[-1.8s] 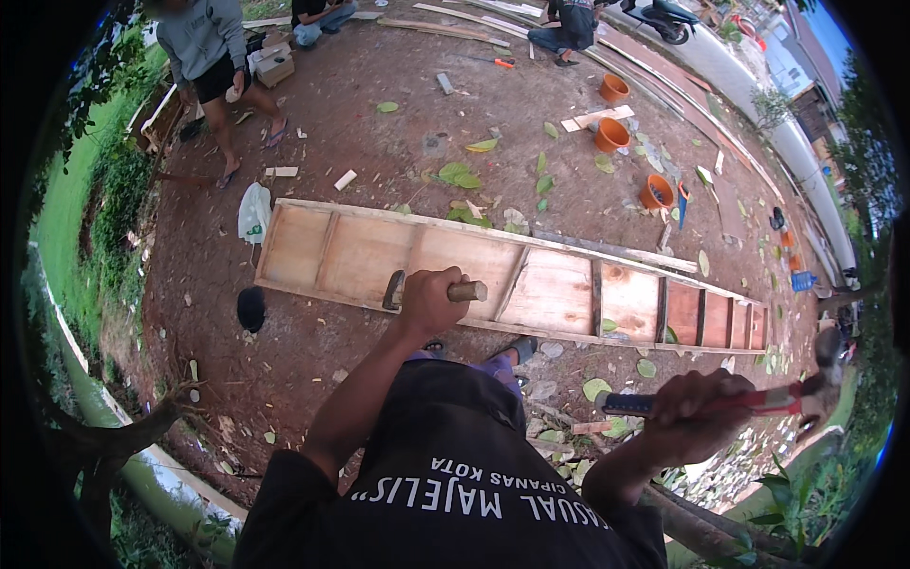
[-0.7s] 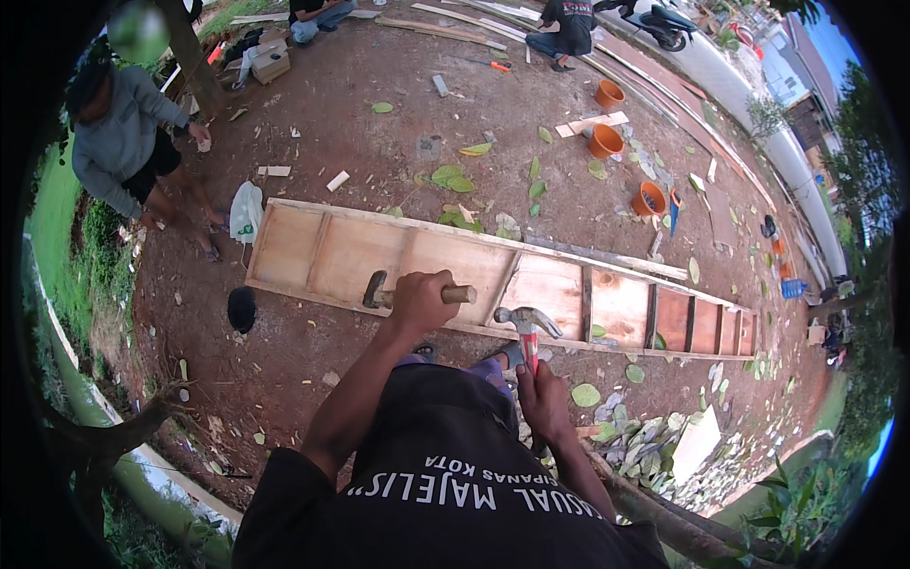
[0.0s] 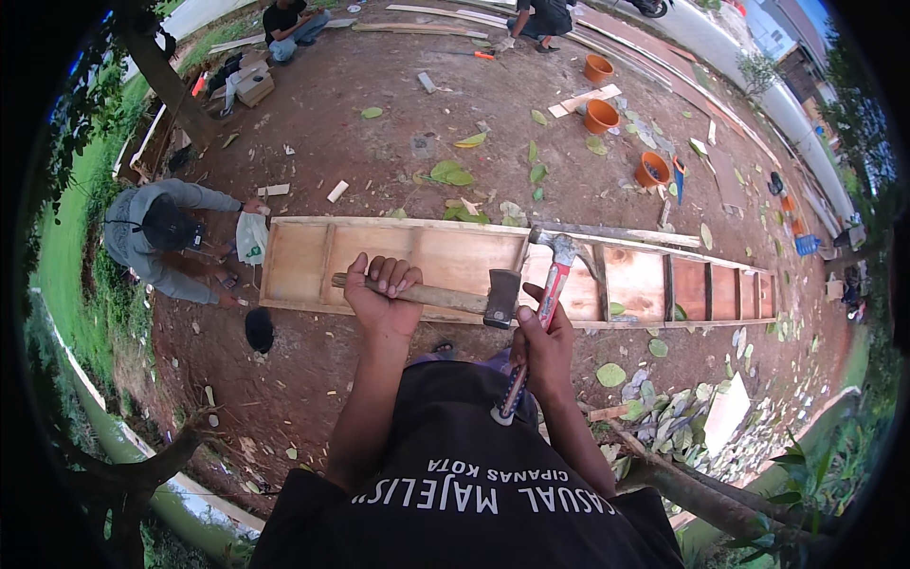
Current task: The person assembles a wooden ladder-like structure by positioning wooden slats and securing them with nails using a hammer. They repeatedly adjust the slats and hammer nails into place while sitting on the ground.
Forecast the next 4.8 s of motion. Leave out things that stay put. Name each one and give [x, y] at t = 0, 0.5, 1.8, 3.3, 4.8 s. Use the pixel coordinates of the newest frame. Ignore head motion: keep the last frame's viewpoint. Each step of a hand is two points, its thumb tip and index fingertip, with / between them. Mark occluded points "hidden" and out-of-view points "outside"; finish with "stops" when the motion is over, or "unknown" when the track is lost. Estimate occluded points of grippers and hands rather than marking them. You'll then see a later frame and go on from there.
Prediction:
claw hammer with red handle: [543, 313] [544, 317] [548, 337] [532, 369] [666, 446]
hatchet with wooden handle: [438, 296] [458, 314] [450, 318] [448, 299] [435, 301]
left hand: [359, 252]/[369, 277] [463, 349]/[460, 342] [477, 308]/[465, 317] [491, 295]/[464, 300] [481, 299]/[459, 296]
right hand: [526, 306]/[525, 292] [523, 316]/[526, 313] [538, 364]/[531, 352] [532, 401]/[542, 387] [592, 437]/[582, 407]

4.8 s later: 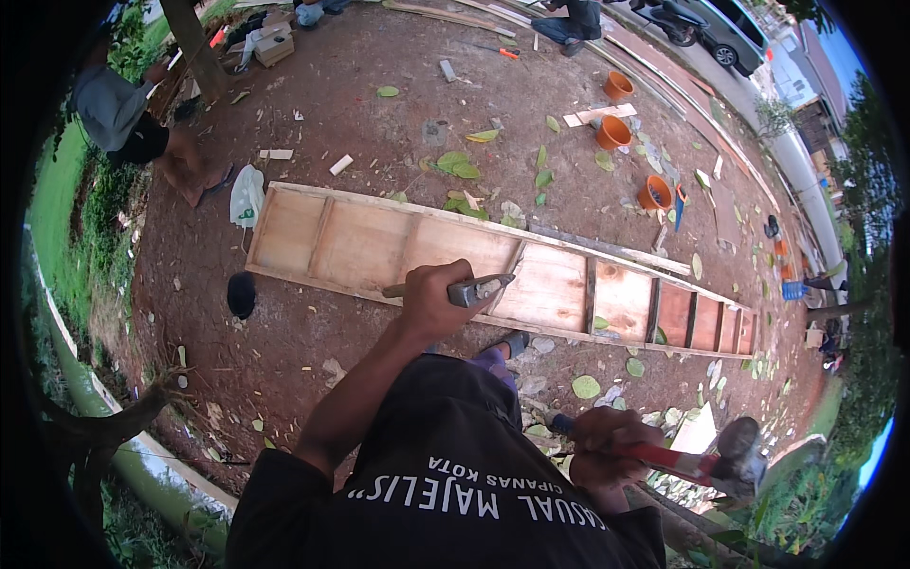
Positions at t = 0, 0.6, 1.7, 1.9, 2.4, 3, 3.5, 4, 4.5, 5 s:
claw hammer with red handle: [664, 457] [537, 373] [546, 374] [633, 414] [571, 380] [538, 373] [520, 411] [510, 415] [512, 392] [522, 441]
hatchet with wooden handle: [444, 292] [447, 300] [432, 297] [440, 297] [454, 316] [451, 302] [435, 291] [451, 284] [443, 267] [437, 275]
left hand: [490, 296]/[468, 289] [496, 294]/[471, 295] [477, 305]/[470, 298] [480, 316]/[471, 302] [498, 323]/[477, 315] [446, 253]/[455, 260] [430, 246]/[426, 262] [453, 239]/[446, 254] [445, 227]/[437, 238] [442, 245]/[432, 256]
right hand: [596, 443]/[585, 413] [536, 403]/[540, 392] [552, 401]/[543, 405] [582, 417]/[564, 411] [565, 399]/[551, 402] [522, 394]/[522, 392] [494, 396]/[506, 396] [479, 393]/[485, 384] [492, 390]/[502, 397] [478, 384]/[492, 390]

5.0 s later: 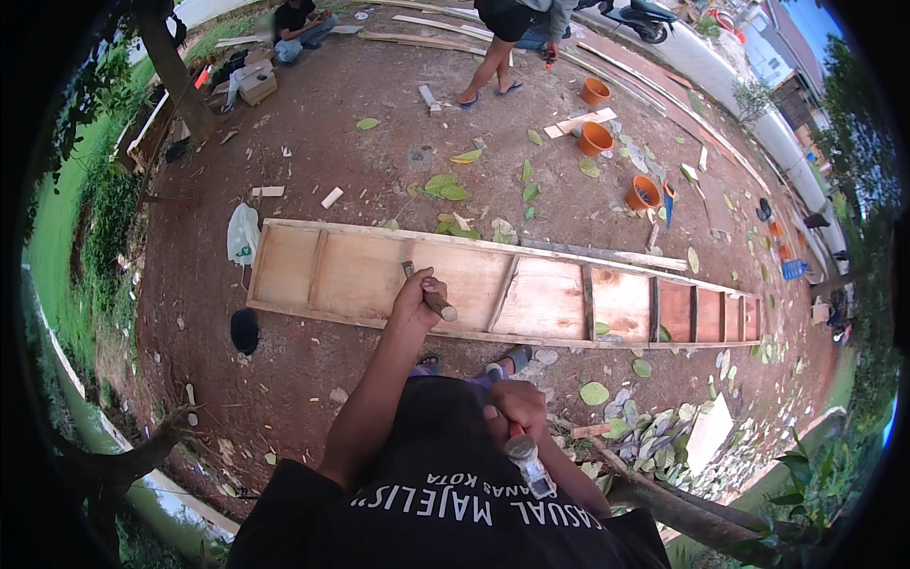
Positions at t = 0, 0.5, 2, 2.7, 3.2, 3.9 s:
claw hammer with red handle: [520, 445] [529, 398] [549, 416] [587, 368] [588, 378] [630, 204]
hatchet with wooden handle: [429, 294] hidden hidden [459, 316] [411, 358] [563, 300]
left hand: [431, 266]/[423, 276] [378, 365]/[375, 368] [363, 430]/[359, 438] [439, 328]/[436, 337] [410, 342]/[413, 350] [560, 304]/[551, 306]
right hand: [475, 394]/[489, 400] [525, 417]/[530, 419] [529, 431]/[528, 432] [561, 388]/[554, 400] [574, 380]/[569, 392] [601, 307]/[588, 315]

